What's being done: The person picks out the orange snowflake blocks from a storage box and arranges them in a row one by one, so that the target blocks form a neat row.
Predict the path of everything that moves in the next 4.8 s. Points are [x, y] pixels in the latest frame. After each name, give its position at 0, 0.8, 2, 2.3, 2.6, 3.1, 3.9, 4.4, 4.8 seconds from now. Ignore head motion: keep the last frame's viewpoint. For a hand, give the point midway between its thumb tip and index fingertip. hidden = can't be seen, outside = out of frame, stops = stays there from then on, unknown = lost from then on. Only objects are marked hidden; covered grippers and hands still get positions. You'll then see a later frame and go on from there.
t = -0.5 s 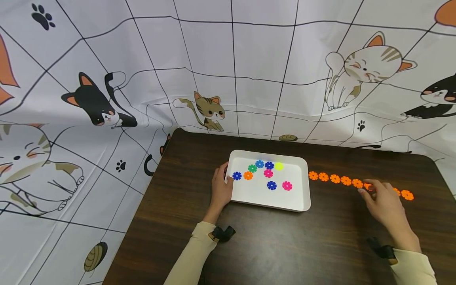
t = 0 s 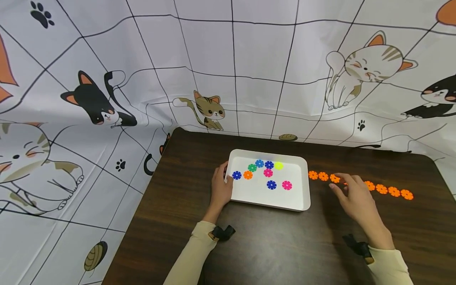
orange snowflake block: [248, 175] [248, 175] [248, 175] [248, 175] [247, 176] [250, 176] [264, 177] [281, 176] [297, 177]
right hand: [329, 180] [284, 178] [246, 177] [245, 176] [244, 176] [247, 176] [260, 178] [278, 176] [294, 177]

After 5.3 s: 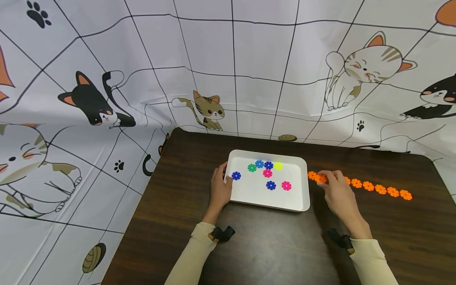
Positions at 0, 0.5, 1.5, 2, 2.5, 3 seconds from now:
orange snowflake block: [321, 179] [347, 186] [400, 192] [413, 193] [420, 196] [419, 197]
right hand: [317, 178] [344, 185] [396, 192] [413, 193] [420, 195] [417, 194]

